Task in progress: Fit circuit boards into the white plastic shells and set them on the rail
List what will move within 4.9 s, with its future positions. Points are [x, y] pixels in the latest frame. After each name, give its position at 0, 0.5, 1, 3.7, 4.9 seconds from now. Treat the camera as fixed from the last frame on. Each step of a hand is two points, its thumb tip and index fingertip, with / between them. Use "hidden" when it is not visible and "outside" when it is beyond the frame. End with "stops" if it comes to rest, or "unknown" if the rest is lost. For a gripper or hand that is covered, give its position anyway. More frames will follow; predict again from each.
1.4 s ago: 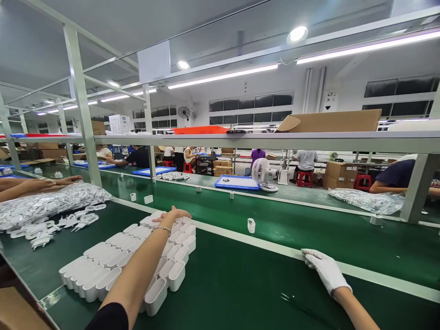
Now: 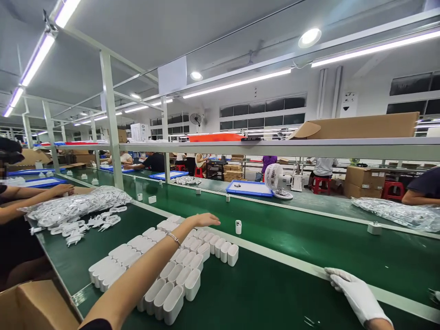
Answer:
circuit board with white cap: hidden [393, 279] [393, 279] [320, 308] [331, 307]
left hand: [219, 223]/[215, 220] [210, 226]/[206, 227] [174, 218]/[168, 217] unknown
right hand: [330, 274]/[326, 272] [331, 275]/[326, 272] [331, 274]/[327, 272] [318, 299]/[316, 289] [335, 319]/[327, 294]

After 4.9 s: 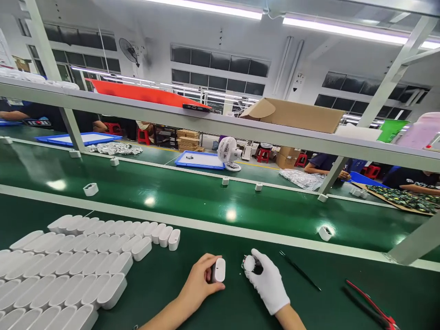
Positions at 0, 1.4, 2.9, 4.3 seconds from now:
white plastic shell: [219, 270] [220, 282] stops
circuit board with white cap: [250, 264] [227, 283] [220, 283] [221, 283]
black tweezers: [300, 270] [300, 270] hidden [257, 282]
left hand: [223, 288]/[225, 259] [218, 293]/[230, 270] [211, 296]/[230, 281] [216, 294]/[231, 280]
right hand: [251, 271]/[249, 254] [234, 290]/[228, 273] [251, 287]/[240, 290] [265, 285]/[256, 282]

